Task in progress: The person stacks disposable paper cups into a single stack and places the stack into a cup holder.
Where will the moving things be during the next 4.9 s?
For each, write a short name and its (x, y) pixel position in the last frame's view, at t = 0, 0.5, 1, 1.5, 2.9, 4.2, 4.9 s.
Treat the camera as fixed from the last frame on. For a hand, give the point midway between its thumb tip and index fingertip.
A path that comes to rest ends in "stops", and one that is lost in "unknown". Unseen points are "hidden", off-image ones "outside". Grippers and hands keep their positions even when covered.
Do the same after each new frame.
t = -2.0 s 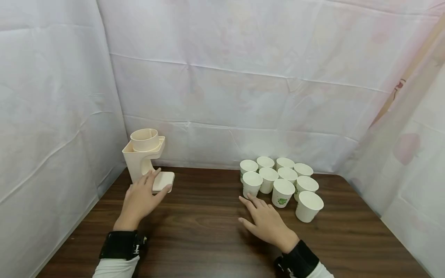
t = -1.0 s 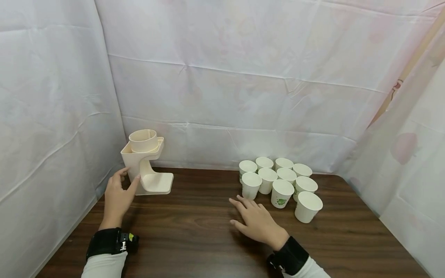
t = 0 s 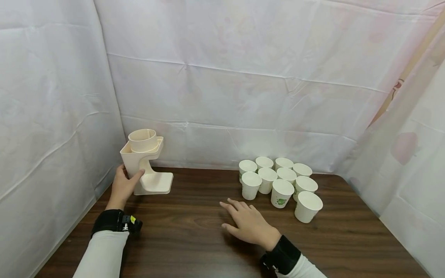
cream plastic cup holder: (143, 161) (143, 161) (144, 162) (148, 164) (166, 170) (181, 178) (181, 178)
left hand: (128, 166) (129, 166) (130, 167) (134, 169) (152, 177) (169, 185) (165, 193)
right hand: (220, 215) (219, 216) (222, 216) (228, 216) (254, 213) (262, 214) (263, 211)

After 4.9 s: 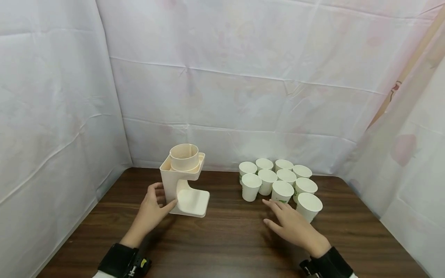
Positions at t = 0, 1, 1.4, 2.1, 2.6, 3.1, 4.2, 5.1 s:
white paper cup: (309, 207) (309, 207) (309, 207) (309, 207) (303, 209) (303, 209) (298, 218) (266, 221)
left hand: (166, 194) (188, 205) (195, 207) (213, 209) (221, 211) (228, 212) (237, 212) (244, 214)
right hand: (263, 212) (280, 204) (293, 200) (301, 198) (300, 198) (299, 198) (292, 208) (259, 213)

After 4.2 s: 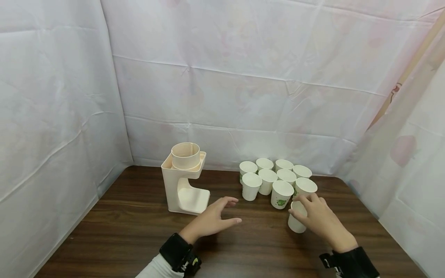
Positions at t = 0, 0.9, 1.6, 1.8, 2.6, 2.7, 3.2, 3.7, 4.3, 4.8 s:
white paper cup: (299, 217) (268, 219) (249, 221) (247, 222) (244, 221) stops
left hand: (238, 211) (245, 213) (250, 217) (250, 220) (249, 219) (248, 219) (248, 220) (247, 223) (246, 223) unknown
right hand: (292, 207) (260, 212) (241, 217) (237, 218) (236, 217) (236, 217) (238, 210) (254, 191) (275, 184) (274, 185)

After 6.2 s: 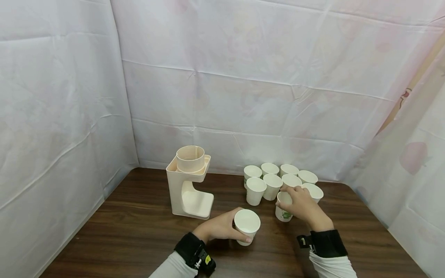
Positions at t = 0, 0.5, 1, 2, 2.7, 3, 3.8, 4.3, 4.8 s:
white paper cup: (284, 206) (285, 207) (284, 200) (273, 199) (260, 206) (255, 211) (247, 220) stops
right hand: (279, 197) (277, 197) (277, 192) (266, 194) (249, 204) (243, 209) (236, 219) (237, 223) (235, 223)

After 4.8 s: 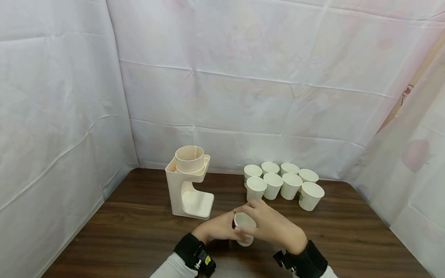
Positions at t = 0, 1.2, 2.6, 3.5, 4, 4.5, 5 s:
right hand: (235, 223) (252, 192) (249, 186) (249, 186) (250, 182) (254, 180) (251, 187)

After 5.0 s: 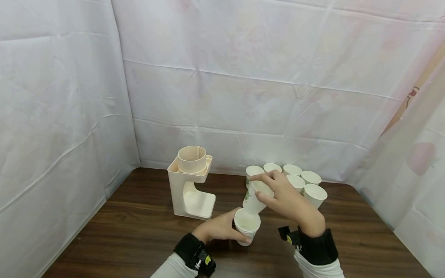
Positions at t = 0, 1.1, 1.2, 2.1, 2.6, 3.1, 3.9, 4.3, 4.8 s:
white paper cup: (257, 197) (244, 214) (244, 216) (242, 219) (243, 219) (245, 218) (245, 218) (245, 218) hidden
right hand: (253, 188) (238, 212) (237, 214) (236, 219) (236, 218) (253, 209) (297, 188) (309, 187) (308, 189)

